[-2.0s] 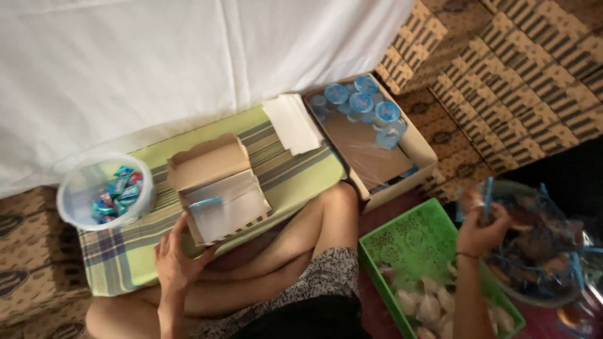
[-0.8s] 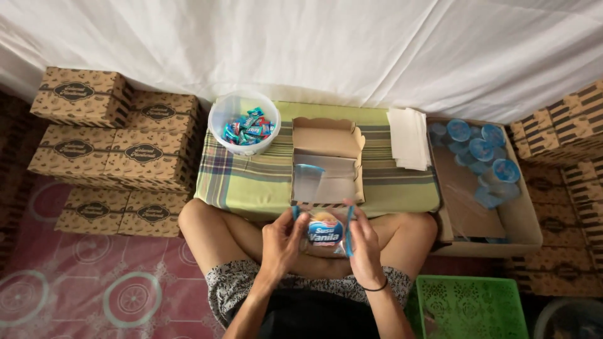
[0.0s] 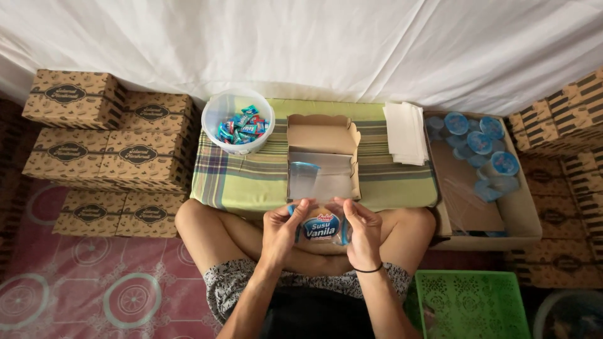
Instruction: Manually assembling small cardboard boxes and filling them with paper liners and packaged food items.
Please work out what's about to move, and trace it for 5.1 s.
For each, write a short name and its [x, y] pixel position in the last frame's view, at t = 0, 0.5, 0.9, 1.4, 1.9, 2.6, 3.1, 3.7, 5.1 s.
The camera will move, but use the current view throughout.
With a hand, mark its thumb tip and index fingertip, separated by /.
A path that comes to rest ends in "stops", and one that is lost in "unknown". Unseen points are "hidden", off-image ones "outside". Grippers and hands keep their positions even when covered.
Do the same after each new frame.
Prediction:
Susu Vanila bun packet: [321, 226] [319, 236] [320, 238] [322, 216] [324, 203] [328, 203] [328, 208] [335, 223] [339, 173]
left hand: [313, 197]/[318, 209] [328, 222]/[323, 203] [330, 219]/[323, 219] [311, 199]/[302, 185] [316, 218]/[307, 203] [331, 224]/[306, 206] [331, 235]/[319, 215] [326, 235]/[313, 207] [332, 168]/[327, 149]
right hand: [346, 200]/[339, 197] [326, 212]/[323, 211] [333, 209]/[326, 207] [340, 212]/[336, 206] [346, 214]/[346, 206] [339, 220]/[351, 207] [338, 226]/[344, 210] [343, 223]/[351, 198] [350, 172]/[353, 156]

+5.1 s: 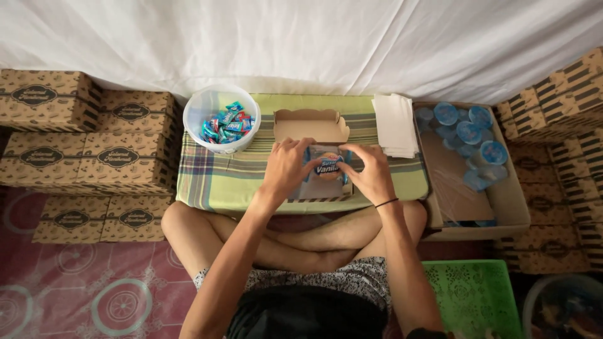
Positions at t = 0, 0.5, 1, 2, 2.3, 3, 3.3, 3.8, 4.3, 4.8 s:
chocolate cupcake in clear wrapper: hidden hidden hidden hidden hidden hidden [438, 302] [458, 244] [331, 217] [321, 220]
left hand: [320, 161]/[314, 142] [313, 161]/[305, 144] [322, 166]/[313, 158] [273, 174]/[267, 161] [276, 183]/[280, 177] [278, 180]/[285, 175] [279, 183]/[286, 176] [263, 182]/[270, 171] [308, 220]/[315, 198] [305, 210]/[315, 202]
right hand: [338, 164]/[340, 148] [334, 163]/[337, 144] [337, 175]/[336, 164] [357, 178]/[351, 164] [402, 214]/[400, 204] [440, 318]/[449, 301] [426, 303]/[438, 296] [437, 247]/[481, 242] [308, 234]/[333, 198] [334, 204]/[332, 201]

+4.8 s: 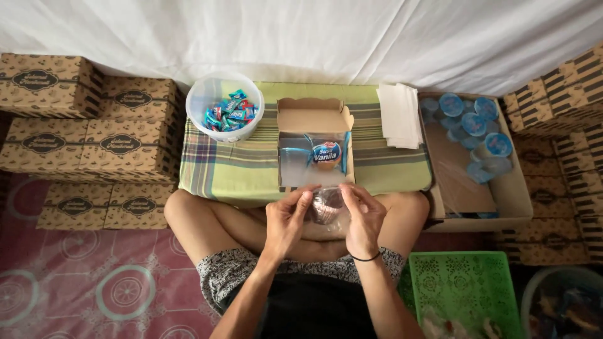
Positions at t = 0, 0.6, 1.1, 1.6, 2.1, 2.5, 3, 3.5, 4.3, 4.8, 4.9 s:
chocolate cupcake in clear wrapper: [327, 204] [319, 197] [317, 198] [317, 197] [324, 193] [320, 192] [315, 198] [316, 198] [319, 203] [326, 198] [329, 196]
left hand: [312, 194]/[322, 187] [301, 183]/[312, 178] [297, 179]/[300, 179] [302, 179]/[305, 181] [297, 183]/[302, 187] [290, 179]/[297, 183] [305, 189]/[305, 189] [302, 182]/[308, 186] [316, 180]/[315, 185] [315, 193]/[322, 185] [321, 211]/[325, 181]
right hand: [341, 189]/[338, 186] [321, 204]/[328, 180] [334, 203]/[338, 195] [331, 209]/[337, 201] [350, 194]/[354, 182] [347, 192]/[342, 193] [345, 199]/[340, 198] [342, 197]/[339, 190] [326, 220]/[332, 198] [342, 209]/[341, 195] [348, 205]/[348, 190]

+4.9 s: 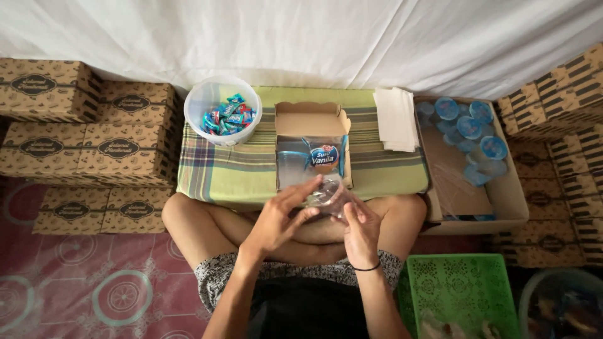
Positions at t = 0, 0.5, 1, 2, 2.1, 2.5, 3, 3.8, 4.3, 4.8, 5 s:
chocolate cupcake in clear wrapper: [327, 195] [323, 200] [336, 161] [327, 174] stops
small blue wrapped candy: hidden hidden hidden hidden hidden hidden hidden hidden hidden [298, 164] [310, 188]
left hand: [319, 210]/[323, 180] [317, 194]/[309, 195] [323, 155]/[326, 147] [322, 163]/[325, 166] [317, 170]/[324, 165] [309, 166]/[317, 152] [224, 99]/[224, 96] [222, 105]/[221, 105] [215, 106]/[224, 84] [290, 165]/[288, 150] [321, 198]/[310, 168]
right hand: [347, 204]/[346, 190] [334, 219]/[335, 200] [340, 181]/[345, 166] [334, 165]/[347, 168] [333, 165]/[346, 168] [362, 143]/[363, 140] [359, 154]/[366, 142] [355, 154]/[356, 150] [354, 156]/[356, 149] [345, 170]/[340, 157] [321, 192]/[319, 181]

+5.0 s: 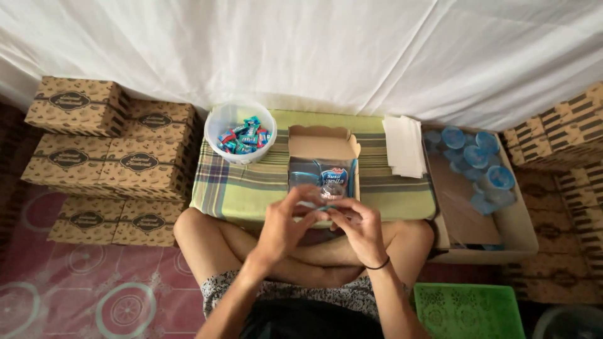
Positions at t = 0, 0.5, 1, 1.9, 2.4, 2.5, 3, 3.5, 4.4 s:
patterned cardboard snack box: [323, 173] [323, 173] [323, 173] [323, 173] [323, 173] [323, 173] [329, 172] [328, 185] [324, 184]
small blue wrapped candy: [318, 208] [328, 217] [323, 214] [308, 164] hidden hidden hidden hidden hidden
left hand: [329, 219]/[319, 189] [328, 217]/[323, 206] [325, 219]/[308, 203] [302, 162]/[303, 159] [286, 153]/[285, 144] [289, 147]/[285, 141] [291, 158]/[291, 142] [291, 184]/[293, 158] [293, 212]/[296, 184]
right hand: [328, 213]/[327, 202] [332, 223]/[336, 219] [328, 217]/[327, 210] [336, 198]/[332, 192] [370, 160]/[372, 151] [369, 147]/[368, 141] [361, 161]/[371, 146] [362, 191]/[364, 169] [357, 213]/[355, 192]

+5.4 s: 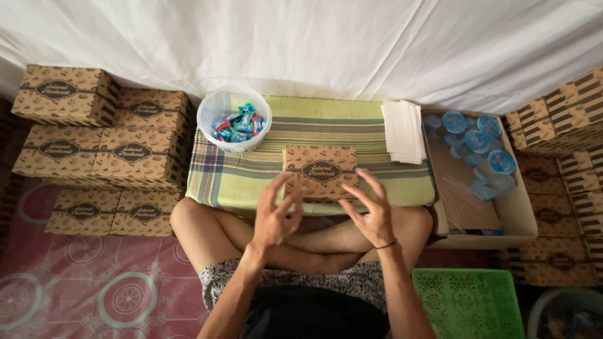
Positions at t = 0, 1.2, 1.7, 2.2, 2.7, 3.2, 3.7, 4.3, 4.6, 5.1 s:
patterned cardboard snack box: [320, 173] [320, 175] [317, 176] [320, 173] [322, 174] [321, 175] [317, 177] [310, 195] [260, 217] [130, 185]
left hand: [300, 199]/[308, 189] [292, 199]/[290, 186] [292, 197]/[254, 161] [295, 150]/[292, 141] [320, 147]/[315, 148] [317, 145]/[315, 148] [305, 205]/[281, 171] [287, 227]/[261, 201] [268, 253]/[225, 232] [131, 212]/[84, 212]
right hand: [341, 199]/[342, 185] [340, 201]/[354, 183] [366, 190]/[373, 168] [344, 147]/[344, 135] [325, 148]/[325, 145] [328, 146]/[328, 144] [345, 172]/[353, 166] [343, 211]/[341, 190] [294, 232]/[305, 202] [278, 215]/[284, 190]

